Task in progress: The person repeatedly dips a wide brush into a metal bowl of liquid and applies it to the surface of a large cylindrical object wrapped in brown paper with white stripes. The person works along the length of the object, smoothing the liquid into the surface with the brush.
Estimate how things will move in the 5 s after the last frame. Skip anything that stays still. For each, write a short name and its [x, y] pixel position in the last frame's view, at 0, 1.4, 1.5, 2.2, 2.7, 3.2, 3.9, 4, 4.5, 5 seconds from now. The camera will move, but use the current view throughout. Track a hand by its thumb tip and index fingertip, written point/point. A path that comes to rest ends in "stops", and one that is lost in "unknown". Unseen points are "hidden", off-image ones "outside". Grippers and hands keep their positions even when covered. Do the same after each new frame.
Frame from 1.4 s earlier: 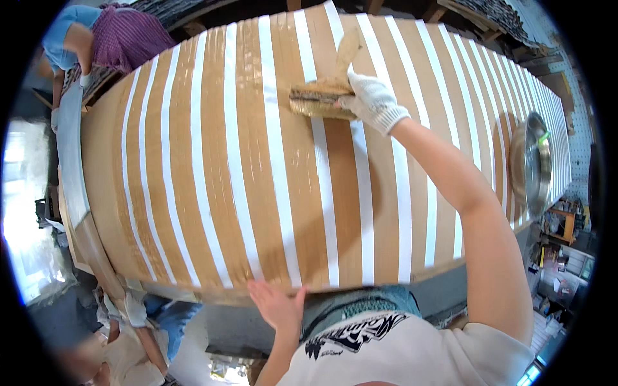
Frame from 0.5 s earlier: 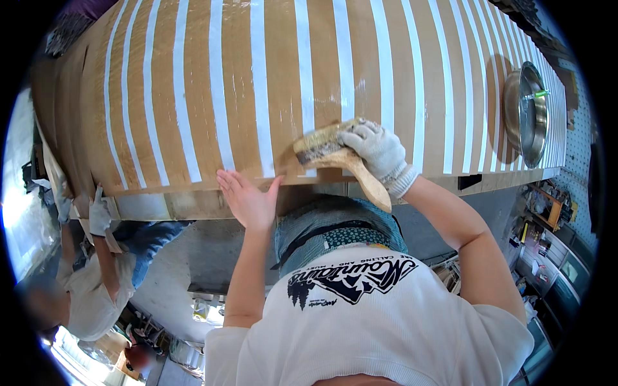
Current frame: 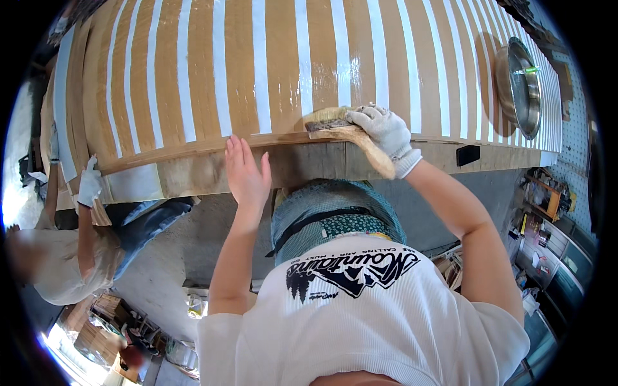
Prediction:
wide wooden brush: [338, 127] outside outside outside outside outside outside outside outside outside
left hand: [265, 156]/[242, 140] [265, 143]/[213, 144] [266, 148]/[214, 150] [267, 144]/[223, 153] [273, 147]/[228, 154] [270, 137]/[227, 148] [276, 151]/[221, 149] [274, 152]/[221, 151] [278, 143]/[223, 144] [270, 141]/[220, 139]
right hand: [356, 126]/[348, 114] outside outside outside outside outside outside outside outside outside

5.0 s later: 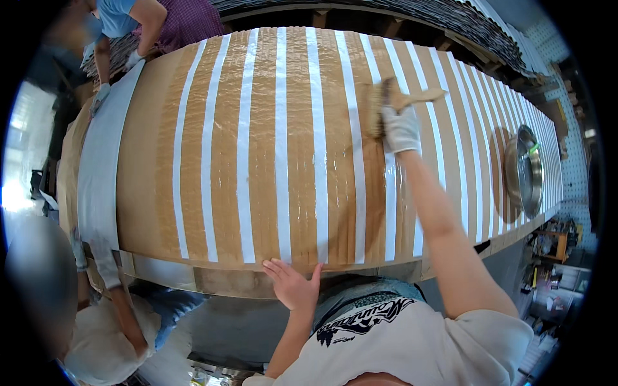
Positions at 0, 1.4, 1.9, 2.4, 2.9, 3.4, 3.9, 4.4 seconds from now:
wide wooden brush: [387, 101] [335, 196] [274, 206] [440, 181] [410, 120] [481, 174] [504, 209] [541, 200]
left hand: [320, 264]/[274, 259] [251, 280]/[241, 259] [268, 274]/[263, 256] [268, 273]/[264, 257] [264, 279]/[257, 259] [360, 301]/[353, 290] [449, 229]/[442, 217] [494, 153]/[489, 153]
right hand: [384, 106]/[393, 98] [330, 211]/[344, 195] [273, 227]/[289, 214] [429, 188]/[439, 184] [408, 119]/[409, 121] [481, 181]/[485, 171] [509, 215]/[504, 203] [545, 202]/[542, 198]

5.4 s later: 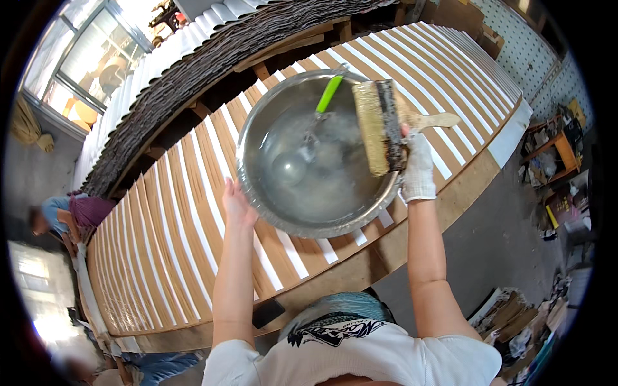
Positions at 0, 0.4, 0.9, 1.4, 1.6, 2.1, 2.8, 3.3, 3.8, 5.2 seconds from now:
wide wooden brush: [388, 125] [436, 134] [359, 146] [376, 141] [392, 130] [224, 181] [142, 290] [130, 283] [129, 222] [152, 330]
metal bowl with green-handled ladle: [321, 153] [353, 149] [347, 140] stops
left hand: [228, 177]/[251, 165] [268, 155]/[280, 156] [249, 264]/[240, 276] [238, 322]/[245, 338] [233, 353]/[246, 366] outside [189, 378]/[182, 373] [163, 337]/[155, 328] [171, 345]/[167, 335] [153, 333]/[148, 325]
right hand: [404, 124]/[393, 126] [444, 133]/[437, 129] [362, 150]/[371, 141] [378, 136]/[379, 131] [404, 121]/[402, 133] [223, 170]/[222, 175] [140, 291]/[142, 285] [131, 283]/[130, 274] [132, 222]/[129, 214] [153, 327]/[150, 324]

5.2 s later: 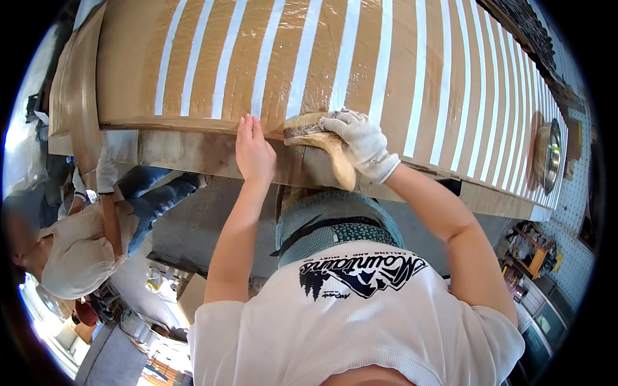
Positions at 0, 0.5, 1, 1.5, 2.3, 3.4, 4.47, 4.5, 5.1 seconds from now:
wide wooden brush: [315, 135] [351, 133] [384, 56] outside [402, 125] [409, 68] outside outside outside
left hand: [260, 137]/[254, 117] [297, 130]/[250, 119] [307, 139]/[252, 126] [303, 160]/[247, 144] [306, 131]/[249, 118] [307, 138]/[252, 120] [309, 151]/[267, 128] [311, 152]/[268, 129] [314, 152]/[262, 136]
right hand: [333, 133]/[326, 123] [366, 135]/[362, 124] [397, 68]/[403, 58] outside [417, 130]/[415, 121] [420, 82]/[434, 74] outside outside outside

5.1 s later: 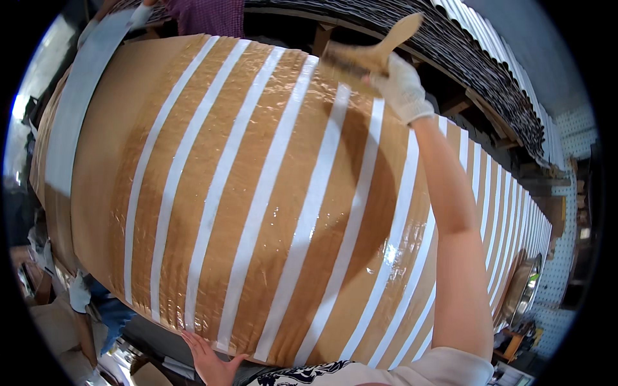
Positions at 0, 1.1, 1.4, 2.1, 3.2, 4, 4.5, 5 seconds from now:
wide wooden brush: [359, 63] [454, 123] [223, 99] [258, 128] [291, 240] [358, 323] [207, 312] [418, 333]
left hand: [247, 354]/[200, 331] [251, 353]/[198, 330] [251, 353]/[196, 329] [251, 349]/[199, 327] [242, 350]/[201, 323] [207, 351]/[199, 329] [199, 347]/[196, 326] [204, 345]/[194, 329]
right hand: [364, 76]/[370, 55] [450, 116]/[461, 113] [219, 106]/[239, 97] [250, 146]/[269, 145] [279, 254]/[304, 248] [345, 330]/[355, 318] [220, 330]/[235, 312] [403, 339]/[419, 329]

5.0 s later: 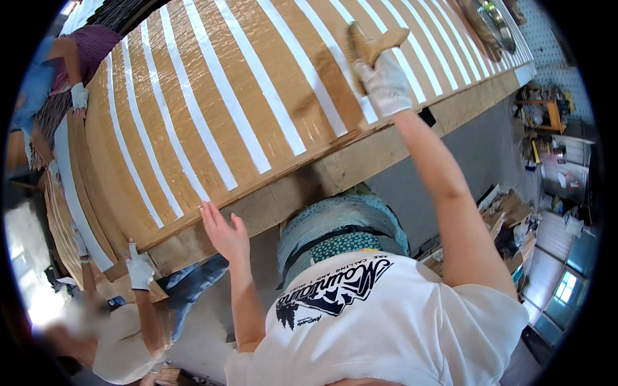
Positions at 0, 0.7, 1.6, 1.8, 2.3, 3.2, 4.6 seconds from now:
wide wooden brush: [365, 51] [311, 43] [338, 95] [317, 45] outside outside outside
left hand: [232, 214]/[209, 199] [266, 174]/[221, 188] [279, 169]/[239, 196] [279, 174]/[233, 195] [287, 191]/[235, 209] [288, 184]/[235, 199] [293, 185]/[238, 205]
right hand: [356, 62]/[367, 52] [328, 50]/[317, 39] [355, 98]/[359, 85] [332, 46]/[338, 34] outside outside outside/[218, 3]

